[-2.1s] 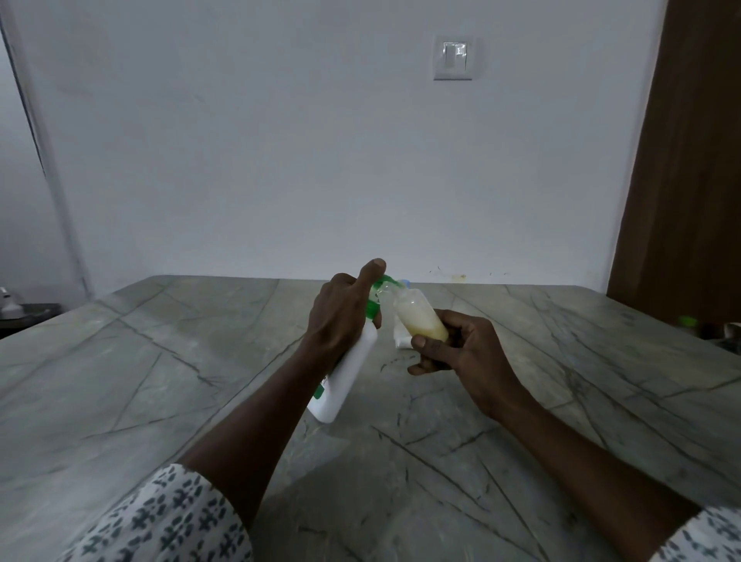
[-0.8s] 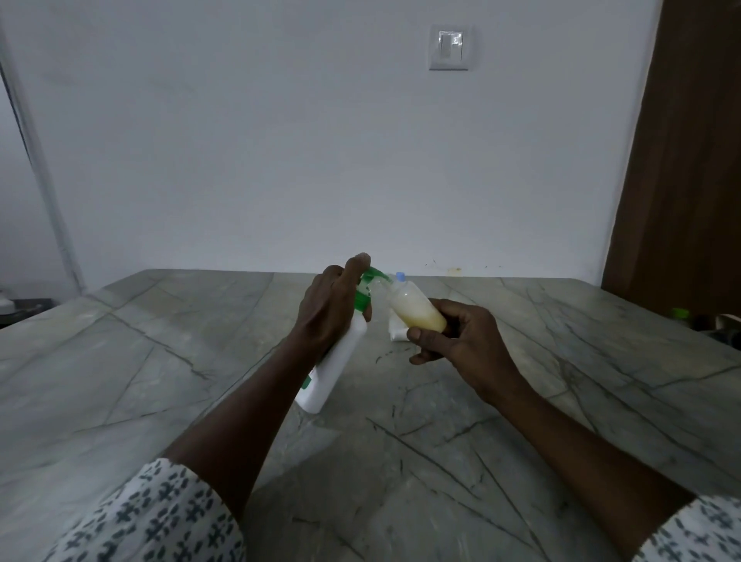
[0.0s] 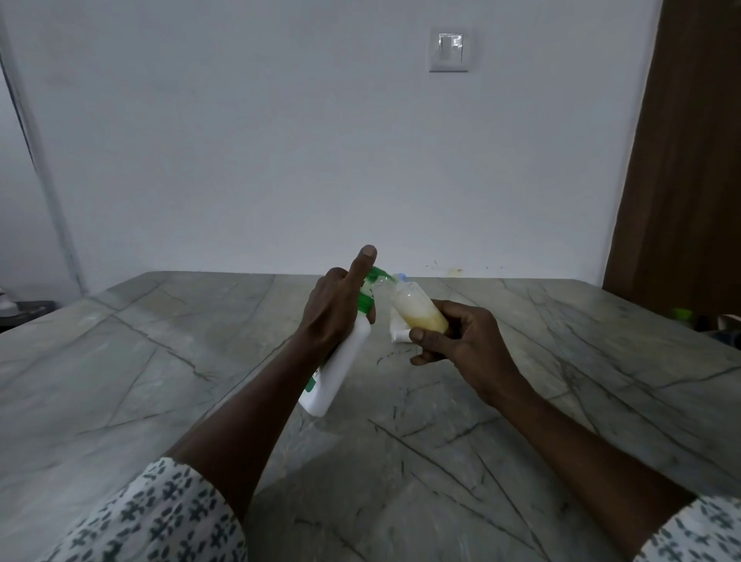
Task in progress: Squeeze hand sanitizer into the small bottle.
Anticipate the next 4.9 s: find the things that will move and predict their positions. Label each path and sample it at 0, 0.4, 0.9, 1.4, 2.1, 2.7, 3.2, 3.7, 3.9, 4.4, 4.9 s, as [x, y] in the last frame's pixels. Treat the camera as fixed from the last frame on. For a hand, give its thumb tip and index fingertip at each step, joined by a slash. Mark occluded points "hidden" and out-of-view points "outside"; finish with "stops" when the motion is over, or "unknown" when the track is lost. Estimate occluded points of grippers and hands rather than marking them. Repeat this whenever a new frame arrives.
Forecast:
left hand: [370, 251]/[374, 318] [359, 269]/[369, 307] [369, 260]/[373, 316] [369, 250]/[376, 313] [365, 257]/[373, 313] [360, 266]/[372, 301] [367, 266]/[371, 311] [373, 253]/[378, 314] [364, 264]/[370, 302] [374, 249]/[380, 311] [357, 267]/[372, 282]

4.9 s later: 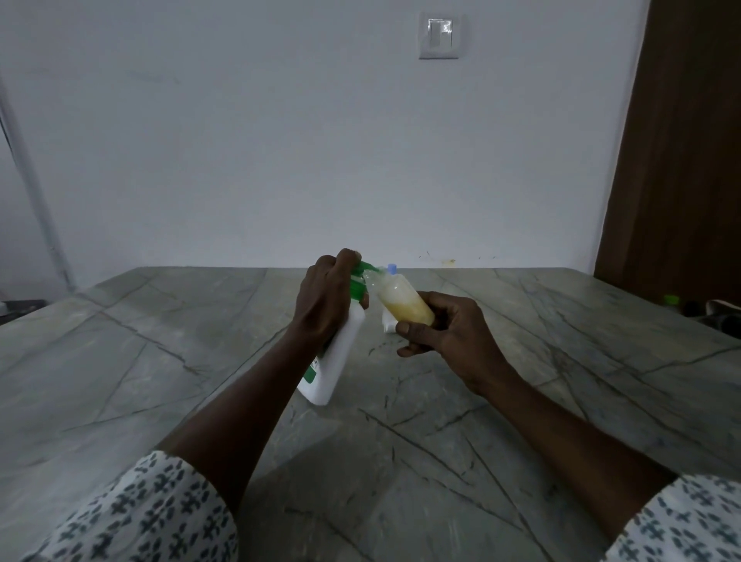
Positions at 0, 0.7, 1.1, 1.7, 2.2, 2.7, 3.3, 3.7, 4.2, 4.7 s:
small bottle of yellow liquid: [404, 300] [406, 301] [410, 299] [402, 305] [399, 308] [418, 295] [413, 301] [414, 298] [408, 304] [409, 304]
left hand: [346, 258]/[363, 273] [352, 255]/[358, 292] [366, 246]/[372, 301] [360, 248]/[369, 303] [371, 243]/[370, 305] [369, 241]/[371, 306] [360, 259]/[365, 304] [365, 240]/[370, 304] [347, 262]/[359, 269] [361, 254]/[366, 303]
right hand: [399, 328]/[404, 296] [402, 327]/[405, 294] [404, 323]/[409, 292] [398, 330]/[396, 316] [393, 330]/[386, 318] [413, 319]/[417, 278] [409, 326]/[411, 287] [408, 323]/[411, 286] [402, 330]/[406, 293] [402, 331]/[407, 290]

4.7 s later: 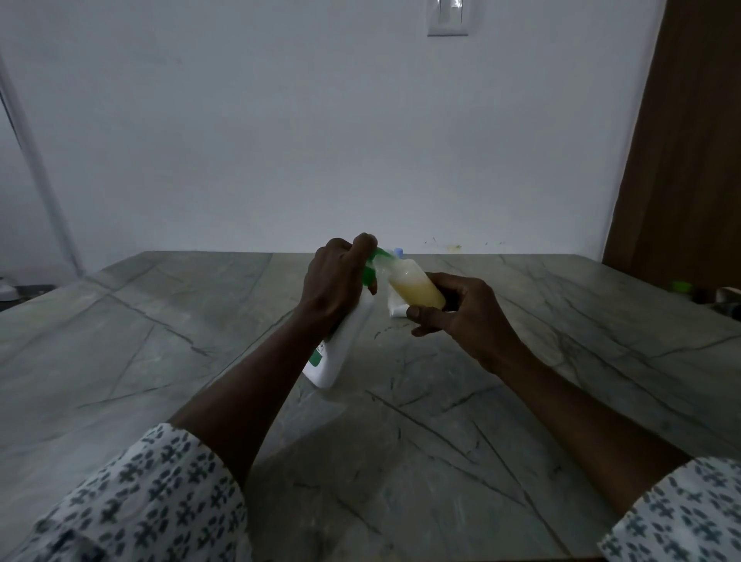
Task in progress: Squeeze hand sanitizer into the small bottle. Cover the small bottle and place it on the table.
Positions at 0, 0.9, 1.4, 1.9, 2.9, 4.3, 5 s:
white sanitizer bottle with green pump: [347, 326] [333, 311] [323, 308] [325, 296] stops
small bottle of yellow liquid: [416, 286] [417, 281] [421, 290] [410, 314] [413, 321] [414, 325] [399, 322]
white spray cap: [398, 311] [398, 311] [398, 311] hidden hidden hidden [413, 304]
left hand: [368, 236]/[373, 285] [336, 209]/[375, 242] [353, 277]/[354, 257] [347, 255]/[341, 234] [313, 202]/[318, 225] [435, 339]/[410, 320] [416, 331]/[384, 292]
right hand: [409, 313]/[414, 273] [405, 308]/[410, 286] [405, 313]/[415, 292] [396, 339]/[411, 302] [422, 294]/[427, 277] [420, 281]/[414, 276] [415, 315]/[401, 301]

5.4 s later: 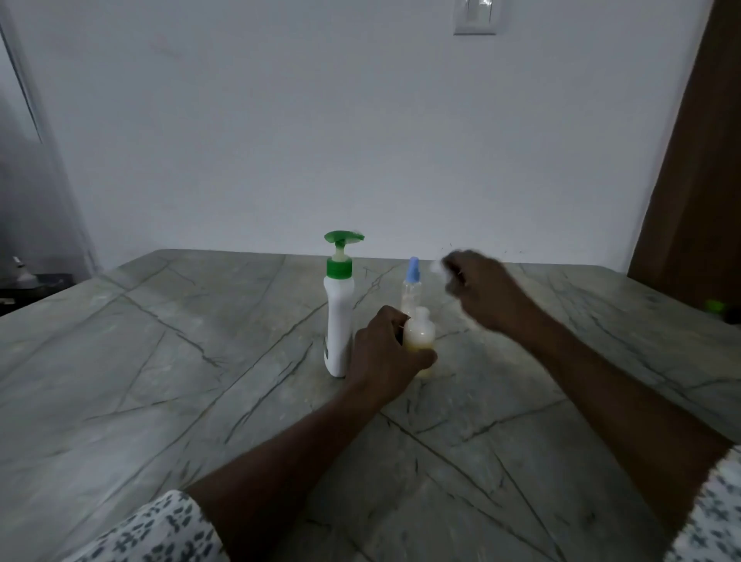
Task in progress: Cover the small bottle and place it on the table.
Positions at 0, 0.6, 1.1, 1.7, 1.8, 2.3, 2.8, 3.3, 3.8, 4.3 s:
white spray cap: [441, 270] [439, 242] [433, 275] [426, 293] [424, 297] stops
right hand: [451, 281]/[443, 271] [439, 257]/[433, 242] [433, 294]/[425, 275] [427, 302]/[421, 288] [424, 307]/[422, 305] [425, 313]/[421, 306] [437, 309]/[429, 308] [426, 316]/[424, 305] [420, 312]/[431, 311] [422, 311]/[425, 304]

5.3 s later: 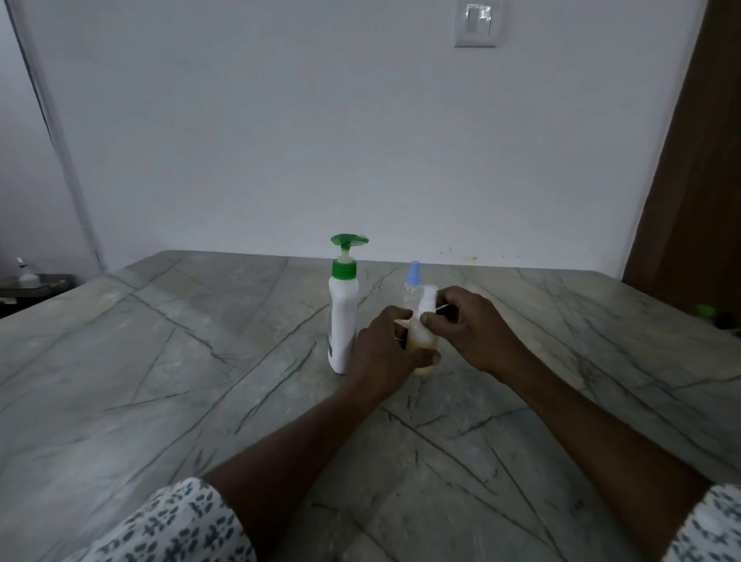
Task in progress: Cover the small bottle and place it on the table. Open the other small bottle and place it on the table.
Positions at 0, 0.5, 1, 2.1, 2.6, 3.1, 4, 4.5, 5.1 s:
small bottle of yellow liquid: [423, 342] [479, 300] stops
white spray cap: [428, 301] [488, 266] [490, 272] stops
small clear bottle: [412, 299] [412, 299] [412, 299] [412, 297] [437, 354] [425, 354] [438, 339] [427, 344] [432, 350]
blue spray cap: [415, 273] [415, 273] [415, 273] [414, 274] [436, 312] [422, 311] [441, 295] [429, 298] [442, 304]
left hand: [443, 355]/[411, 315] [424, 347]/[417, 323] [425, 349]/[425, 332] [419, 323]/[421, 322] [415, 312]/[430, 287] [431, 320]/[430, 299] [451, 328]/[423, 308] [445, 335]/[419, 341] [450, 347]/[423, 344]
right hand: [423, 313]/[427, 302] [484, 273]/[490, 277] [481, 284]/[491, 284] [399, 300]/[411, 297] [429, 355]/[426, 350] [416, 352]/[407, 339] [426, 347]/[428, 322] [433, 313]/[447, 307] [434, 315]/[428, 313]

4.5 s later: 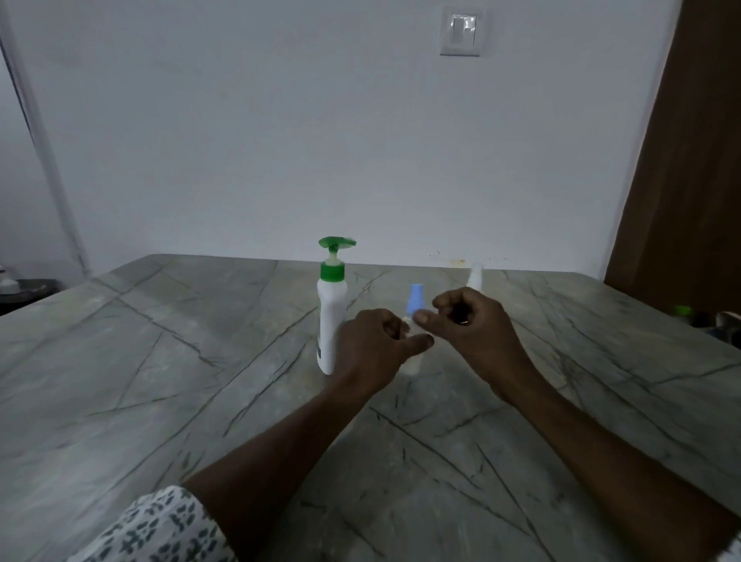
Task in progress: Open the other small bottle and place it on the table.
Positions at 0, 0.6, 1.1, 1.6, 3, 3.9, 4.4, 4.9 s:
blue spray cap: [416, 299] [428, 304] [425, 307] [473, 256] [442, 333] [450, 321] stops
left hand: [432, 335]/[407, 341] [437, 347]/[410, 345] [437, 347]/[412, 344] [440, 351]/[415, 344] [436, 346]/[413, 339] [435, 345]/[412, 339] [431, 332]/[408, 333] [365, 260]/[315, 224]
right hand: [420, 314]/[433, 308] [421, 316]/[415, 314] [432, 312]/[415, 297] [470, 265]/[460, 256] [465, 325]/[455, 305] [454, 324]/[469, 309] [420, 369]/[412, 344] [407, 348]/[428, 349]

